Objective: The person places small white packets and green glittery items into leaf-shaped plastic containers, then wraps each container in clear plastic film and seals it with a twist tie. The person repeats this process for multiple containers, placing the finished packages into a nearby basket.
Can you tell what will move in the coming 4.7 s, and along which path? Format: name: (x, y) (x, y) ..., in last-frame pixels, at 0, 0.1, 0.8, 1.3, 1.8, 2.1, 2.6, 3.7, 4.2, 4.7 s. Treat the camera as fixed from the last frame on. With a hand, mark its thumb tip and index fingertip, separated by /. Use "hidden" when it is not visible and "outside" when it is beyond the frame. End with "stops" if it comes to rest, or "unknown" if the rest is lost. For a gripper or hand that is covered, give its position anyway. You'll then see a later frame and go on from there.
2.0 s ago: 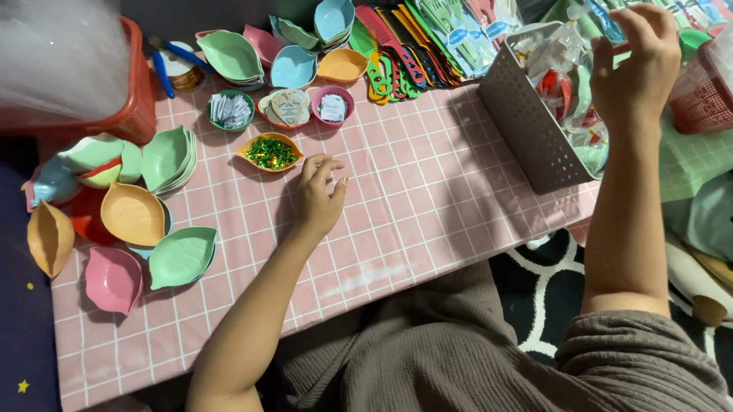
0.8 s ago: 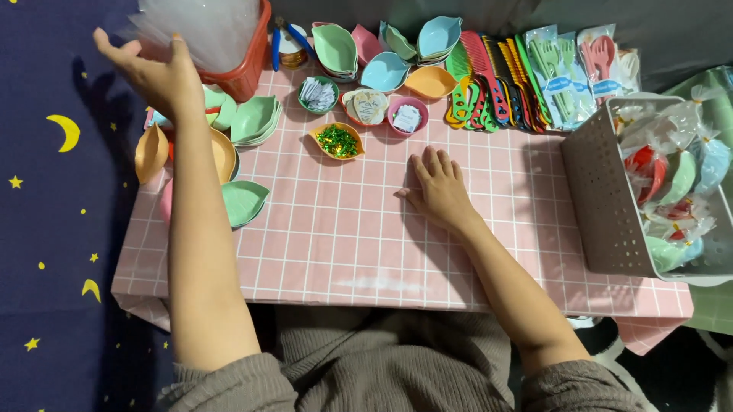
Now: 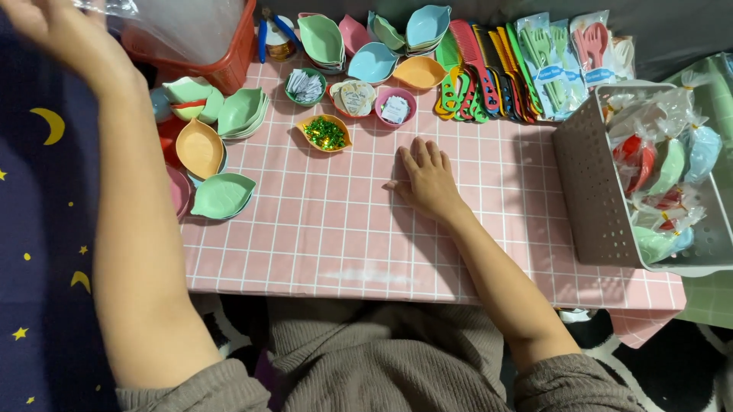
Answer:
clear plastic bag: (105, 7) (160, 19) (383, 211) (373, 224) (378, 227) (376, 230) (376, 224) (375, 219) (374, 220) (375, 229)
green leaf-shaped dish: (222, 196) (222, 196) (222, 196) (222, 196) (222, 196) (222, 196) (222, 196) (318, 135) (362, 144) (364, 148)
left hand: outside outside (366, 176)/(368, 162) (369, 184)/(371, 182) (369, 181)/(358, 189) (367, 180)/(358, 190) (237, 166)/(234, 158) (312, 142)/(311, 114) (357, 170)/(346, 118) (357, 170)/(348, 126)
right hand: (387, 184)/(402, 147) (387, 184)/(401, 147) (389, 168)/(391, 154) (373, 185)/(373, 175) (380, 192)/(388, 194) (384, 187)/(390, 195) (386, 178)/(392, 192) (382, 187)/(385, 192) (380, 194)/(381, 195) (377, 198)/(376, 195)

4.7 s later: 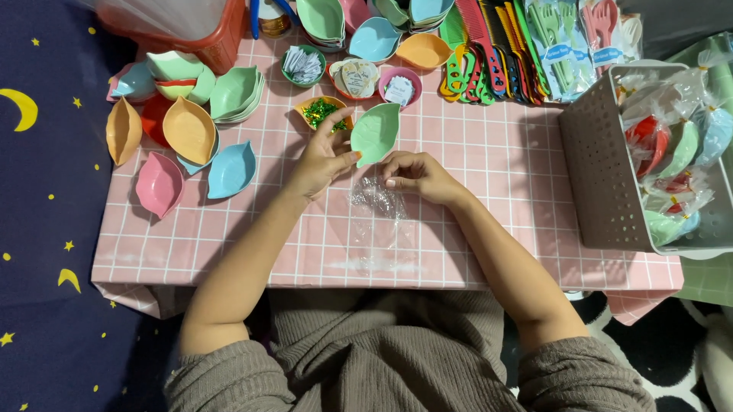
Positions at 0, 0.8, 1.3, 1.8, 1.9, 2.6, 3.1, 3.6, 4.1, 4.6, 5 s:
clear plastic bag: (380, 217) (376, 213) (378, 220) (377, 220) (379, 221) (389, 213) (384, 203) (383, 201) (380, 200) stops
green leaf-shaped dish: (374, 134) (361, 124) (350, 148) (354, 158) (356, 161) (369, 158) (379, 146) (372, 140) (366, 140) (368, 144) (369, 147)
small white paper label: hidden hidden hidden hidden hidden hidden hidden hidden (402, 85) (376, 135) (379, 152)
left hand: (362, 156)/(351, 109) (347, 141)/(343, 110) (329, 138)/(348, 115) (333, 142)/(354, 123) (337, 145)/(359, 129) (371, 149)/(351, 110) (378, 164)/(372, 147) (371, 163)/(354, 143) (371, 161)/(364, 138) (375, 164)/(368, 134) (382, 166)/(374, 142)
right hand: (382, 185)/(381, 183) (383, 180)/(383, 178) (380, 187)/(382, 183) (377, 186)/(380, 182) (379, 184)/(382, 178) (391, 168)/(392, 147) (402, 139)/(403, 124) (420, 85)/(411, 85) (421, 72)/(407, 79) (379, 124)/(373, 122) (391, 117)/(384, 100)

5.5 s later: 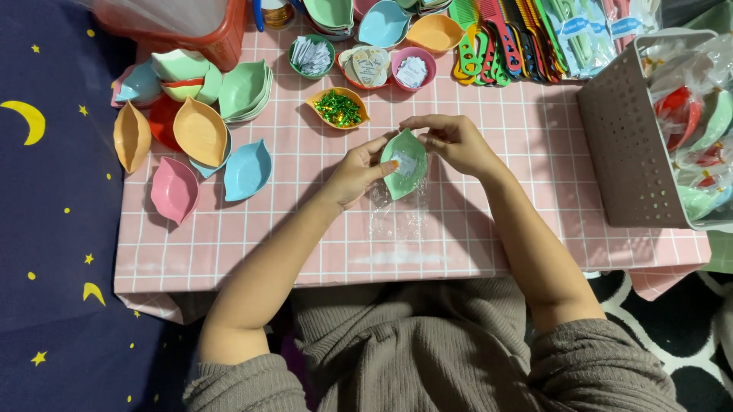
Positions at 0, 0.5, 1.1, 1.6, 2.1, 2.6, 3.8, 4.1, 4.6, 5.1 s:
clear plastic bag: (399, 199) (398, 194) (393, 194) (387, 196) (397, 183) (397, 179) (401, 189) (399, 187) (402, 194) (405, 194)
green leaf-shaped dish: (403, 164) (397, 173) (392, 197) (385, 203) (396, 183) (393, 180) (399, 191) (397, 185) (399, 193) (404, 196)
small white paper label: (403, 164) (398, 173) (392, 197) (386, 205) (397, 184) (394, 180) (401, 192) (400, 187) hidden hidden
left hand: (405, 163)/(398, 132) (390, 145)/(385, 129) (382, 140)/(373, 142) (377, 139)/(369, 142) (385, 136)/(395, 138) (391, 144)/(389, 146) (397, 150)/(398, 146) (392, 141)/(399, 141) (396, 152)/(395, 147) (394, 153)/(394, 145)
right hand: (415, 139)/(400, 122) (406, 148)/(398, 127) (395, 157)/(391, 154) (393, 162)/(400, 157) (411, 145)/(415, 141) (411, 143)/(416, 127) (403, 148)/(395, 156) (401, 148)/(394, 153) (398, 152)/(394, 158) (405, 154)/(402, 161)

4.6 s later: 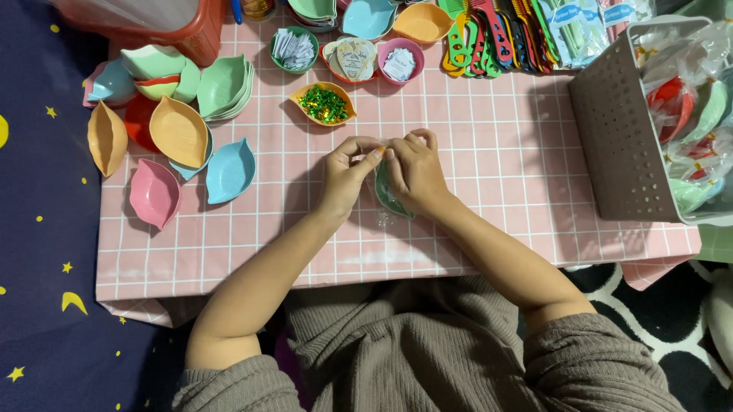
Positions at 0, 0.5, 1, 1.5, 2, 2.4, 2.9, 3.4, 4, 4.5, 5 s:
clear plastic bag: (391, 192) (394, 193) (395, 192) (391, 190) (402, 187) (399, 184) (390, 209) (378, 209) (352, 213) stops
green leaf-shaped dish: (388, 191) (394, 194) (394, 196) (398, 192) (403, 187) (399, 185) (394, 210) (378, 211) (352, 215) (352, 213) (353, 208)
small white paper label: hidden hidden hidden hidden hidden (396, 189) (388, 216) (380, 216) (353, 221) (353, 219) (354, 215)
left hand: (384, 149)/(382, 144) (381, 150)/(381, 142) (384, 151)/(384, 145) (381, 152)/(384, 145) (394, 154)/(402, 151) (390, 159)/(398, 155) (396, 180)/(403, 174) (372, 187)/(377, 176) (341, 182)/(349, 182) (343, 180)/(351, 178) (344, 176)/(353, 173)
right hand: (386, 150)/(382, 155) (394, 151)/(391, 158) (389, 151)/(390, 162) (383, 160)/(386, 160) (392, 144)/(377, 139) (390, 147)/(372, 135) (392, 168)/(385, 165) (375, 150)/(371, 142) (336, 104)/(333, 111) (332, 106)/(329, 110) (326, 102)/(324, 102)

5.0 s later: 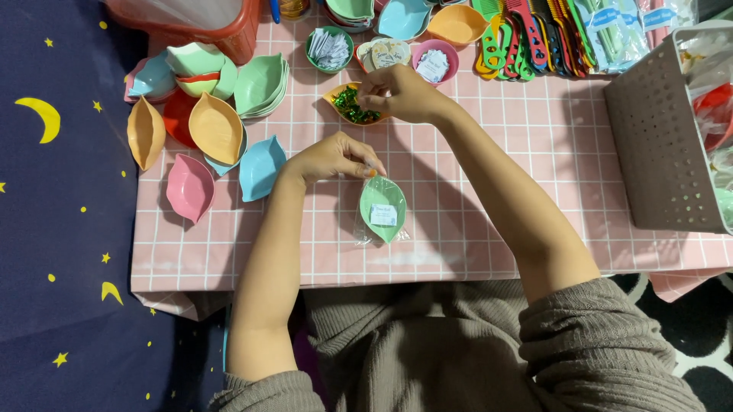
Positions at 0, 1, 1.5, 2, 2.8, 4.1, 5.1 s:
clear plastic bag: (381, 208) (405, 197) (413, 202) (416, 208) (418, 197) (425, 203) (418, 205)
green leaf-shaped dish: (383, 208) (404, 197) (413, 203) (415, 210) (418, 198) (425, 204) (419, 207)
small white paper label: (384, 215) (406, 203) (415, 208) (417, 216) (421, 202) (429, 211) (422, 213)
gold twist tie: (364, 105) (409, 148) (414, 162) (411, 165) (416, 159) (418, 164) (413, 170)
left hand: (375, 176)/(384, 173) (396, 172)/(403, 165) (406, 177)/(414, 169) (407, 182)/(411, 177) (409, 173)/(413, 162) (416, 168)/(416, 159) (414, 168)/(405, 147)
right hand: (360, 102)/(358, 102) (404, 151)/(403, 140) (417, 161)/(409, 153) (413, 157)/(411, 161) (423, 158)/(419, 154) (427, 172)/(420, 135) (412, 176)/(408, 146)

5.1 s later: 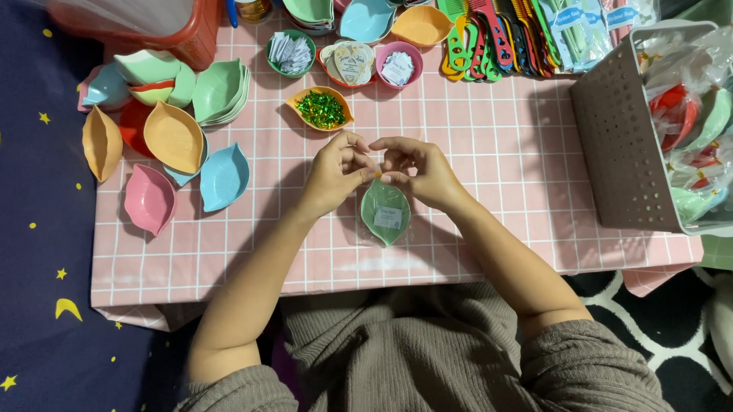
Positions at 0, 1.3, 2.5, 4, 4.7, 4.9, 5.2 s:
clear plastic bag: (384, 209) (374, 202) (375, 192) (387, 197) (383, 178) (382, 184) (386, 184)
green leaf-shaped dish: (385, 211) (375, 204) (376, 193) (387, 197) (383, 178) (382, 184) (386, 184)
small white paper label: (388, 217) (372, 209) (374, 197) hidden hidden hidden hidden
gold twist tie: (378, 174) (374, 165) (380, 158) (380, 156) stops
left hand: (379, 172)/(369, 151) (371, 168)/(358, 143) (378, 159)/(376, 152) (387, 165)/(383, 161) (382, 156)/(386, 163) (380, 157)/(385, 164) (385, 161)/(388, 164)
right hand: (376, 180)/(372, 150) (375, 170)/(378, 165) (380, 160)/(385, 157) (384, 154)/(386, 148) (386, 152)/(392, 139) (386, 152)/(382, 145) (390, 154)/(384, 147)

